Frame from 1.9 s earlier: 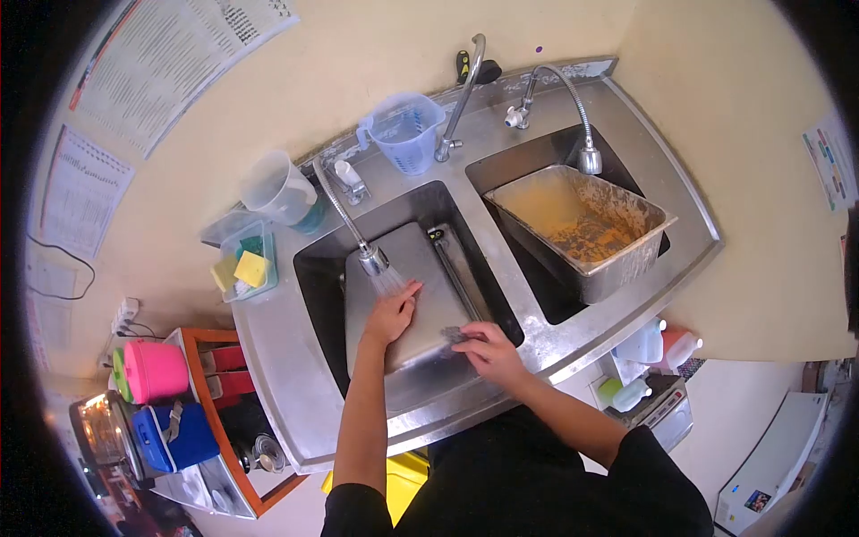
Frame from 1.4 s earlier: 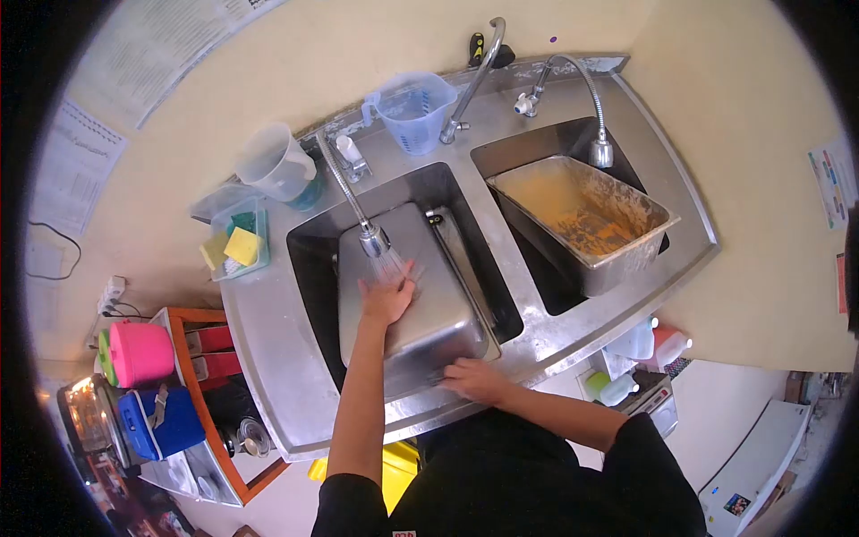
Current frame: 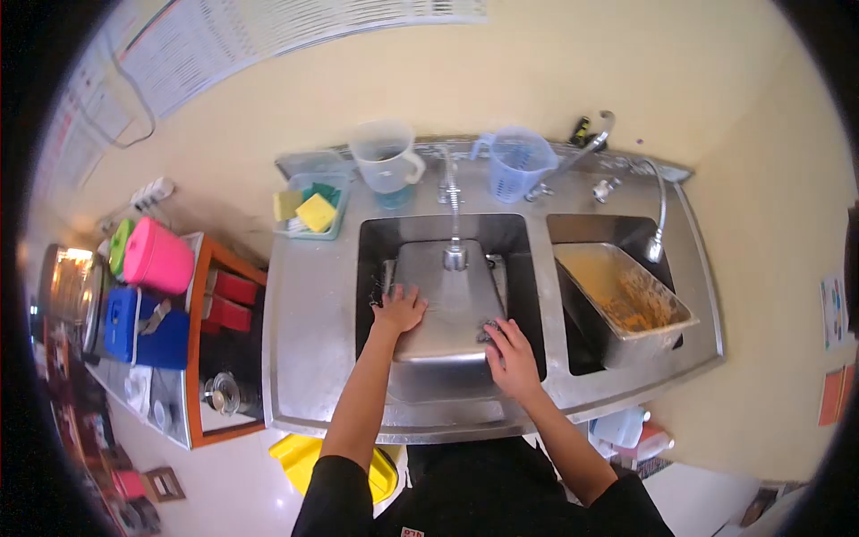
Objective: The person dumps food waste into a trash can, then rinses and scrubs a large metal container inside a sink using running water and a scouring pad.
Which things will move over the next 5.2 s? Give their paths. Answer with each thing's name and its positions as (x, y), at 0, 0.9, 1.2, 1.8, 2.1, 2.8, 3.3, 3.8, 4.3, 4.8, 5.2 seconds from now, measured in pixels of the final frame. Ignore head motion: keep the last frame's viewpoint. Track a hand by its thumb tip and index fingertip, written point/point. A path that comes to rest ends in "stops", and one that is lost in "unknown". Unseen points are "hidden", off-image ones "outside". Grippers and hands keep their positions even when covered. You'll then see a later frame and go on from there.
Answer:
small gray scouring pad: (486, 332) (377, 360) (396, 355) hidden hidden hidden (494, 328) (501, 328) (492, 324) (481, 320) (468, 314)
left hand: (425, 302)/(414, 290) (386, 370)/(377, 361) (409, 366)/(384, 354) (468, 293)/(462, 279) (467, 306)/(467, 292) (498, 281)/(492, 282) (478, 320)/(489, 301) (453, 300)/(451, 274) (454, 299)/(446, 275) (441, 279)/(441, 271) (447, 278)/(445, 270)
right hand: (490, 349)/(491, 328) (450, 335)/(447, 311) (448, 333)/(447, 310) (475, 312)/(471, 292) (475, 312)/(474, 307) (475, 312)/(471, 309) (503, 332)/(501, 328) (502, 324)/(501, 317) (475, 242)/(469, 244) (455, 313)/(456, 292) (472, 323)/(467, 309)

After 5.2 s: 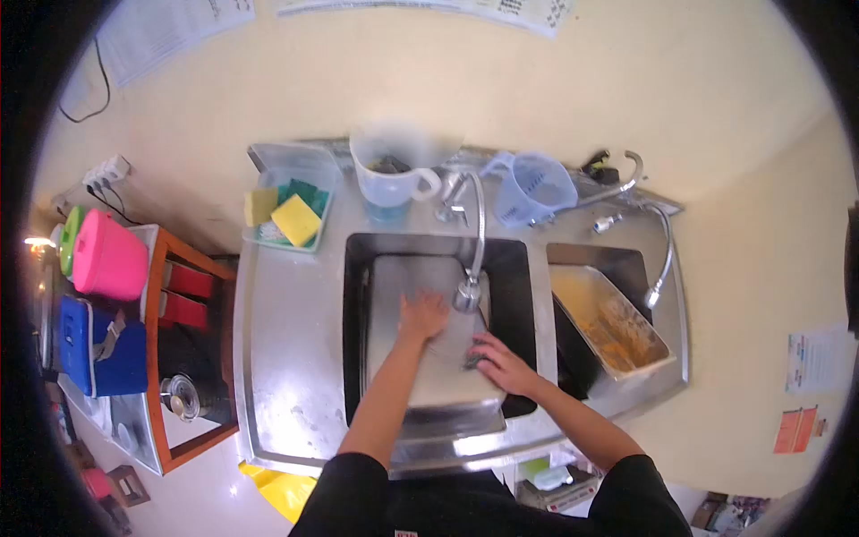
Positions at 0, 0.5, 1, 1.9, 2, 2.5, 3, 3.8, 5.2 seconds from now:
large clean steel container: (429, 342) (435, 350) (433, 363) (432, 385) (433, 382) (431, 374) (423, 376) (439, 339) (448, 344)
small gray scouring pad: (474, 356) (529, 398) hidden hidden hidden (456, 332) (465, 349) (483, 381) (493, 379)
left hand: (444, 307)/(439, 295) (447, 325)/(443, 308) (426, 367)/(418, 344) (415, 359)/(409, 351) (415, 361)/(409, 355) (458, 371)/(439, 344) (385, 393)/(382, 379) (388, 286)/(389, 283) (468, 357)/(474, 340)
right hand: (479, 366)/(472, 349) (538, 404)/(533, 393) (446, 440)/(428, 435) (441, 429)/(425, 418) (473, 409)/(464, 392) (454, 339)/(455, 322) (457, 396)/(451, 365) (471, 389)/(466, 363) (481, 381)/(477, 361)

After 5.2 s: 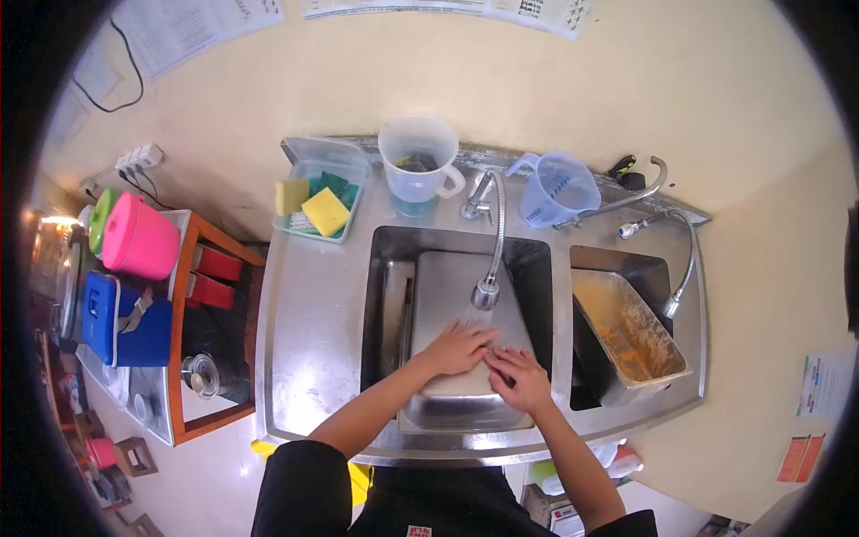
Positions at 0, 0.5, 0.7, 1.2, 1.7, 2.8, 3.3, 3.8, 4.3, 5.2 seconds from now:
small gray scouring pad: (505, 376) (503, 376) (503, 379) (504, 380) (505, 380) hidden (489, 341) hidden hidden hidden
left hand: (483, 353)/(491, 337) (410, 373)/(407, 360) (424, 410)/(406, 395) (473, 446)/(490, 437) (448, 407)/(469, 392) (481, 330)/(482, 312) (493, 349)/(496, 318) (480, 332)/(474, 311) (488, 343)/(480, 317) (454, 317)/(457, 307)
right hand: (493, 377)/(490, 357) (493, 377)/(490, 360) (493, 377)/(491, 360) (495, 377)/(492, 361) (497, 377)/(493, 362) (497, 369)/(509, 351) (498, 344)/(510, 323) (507, 332)/(504, 323) (483, 271)/(486, 280) (474, 297)/(476, 280)

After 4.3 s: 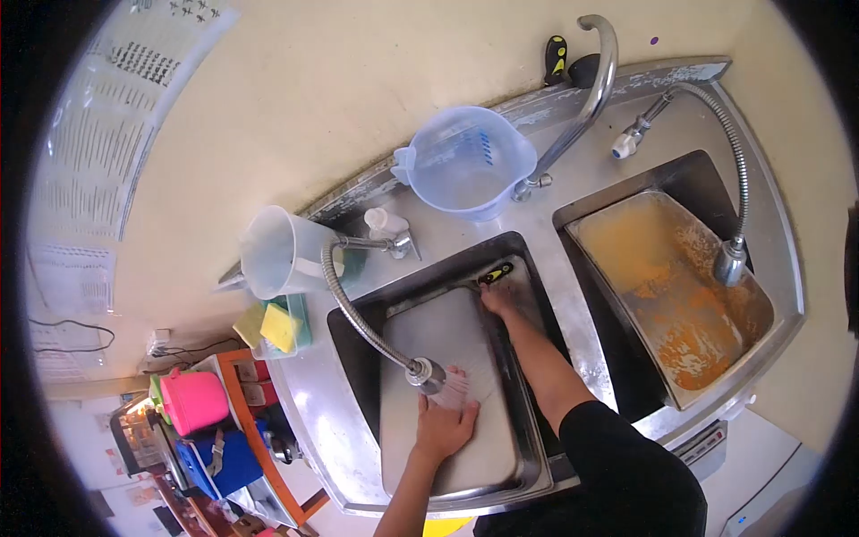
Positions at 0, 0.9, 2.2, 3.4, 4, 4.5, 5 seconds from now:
large clean steel container: (454, 396) (451, 400) (448, 406) (457, 400) (445, 407) (454, 413) (459, 403)
left hand: (474, 405)/(459, 373) (423, 390)/(423, 376) (493, 341)/(491, 324) (461, 285)/(460, 285) (429, 333)/(428, 319) (421, 329)/(417, 315) (408, 425)/(431, 417)
right hand: (476, 281)/(489, 282) (456, 338)/(455, 313) (471, 466)/(476, 429) (470, 468)/(469, 434) (478, 464)/(480, 434) (482, 461)/(482, 433) (515, 446)/(510, 423)

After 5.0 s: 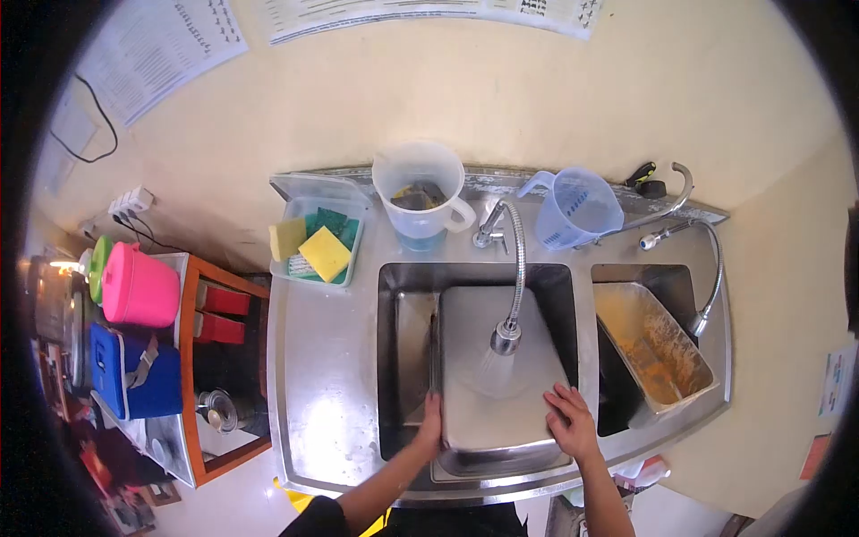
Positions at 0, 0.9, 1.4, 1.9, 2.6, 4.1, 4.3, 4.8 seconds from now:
large clean steel container: (499, 379) (501, 386) (501, 386) (492, 381) (526, 389) (508, 395) stops
small gray scouring pad: hidden hidden hidden hidden hidden (549, 406) (541, 458) (552, 441)
left hand: (437, 393)/(443, 397) (509, 324)/(505, 308) (493, 290)/(483, 303) (426, 346)/(433, 354) (470, 408)/(468, 386) (520, 371)/(514, 349) unknown
right hand: (552, 416)/(550, 397) (546, 421)/(544, 404) (553, 425)/(548, 409) (552, 418)/(545, 404) (555, 415)/(551, 403) (547, 417)/(548, 412) (541, 464)/(539, 456) (555, 446)/(555, 441)

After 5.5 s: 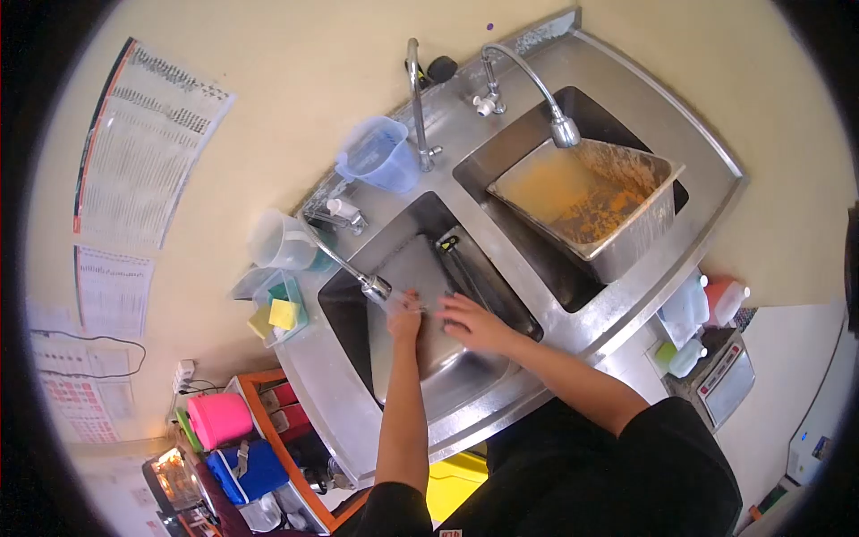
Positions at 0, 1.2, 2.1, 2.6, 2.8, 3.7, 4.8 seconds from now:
large clean steel container: (432, 325) (413, 341) (404, 350) (395, 369) (394, 364) (413, 345) (411, 321)
small gray scouring pad: (432, 313) (468, 346) (405, 357) (387, 361) (377, 406) hidden (376, 305)
left hand: (413, 299)/(405, 291) (396, 342)/(390, 328) (406, 339)/(402, 321) (386, 373)/(382, 358) (384, 414)/(374, 409) (417, 321)/(409, 305) (376, 304)/(387, 307)
right hand: (446, 331)/(440, 313) (492, 366)/(464, 368) (418, 355)/(406, 345) (390, 354)/(384, 349) (400, 354)/(399, 342) (413, 320)/(411, 312) (399, 338)/(398, 316)

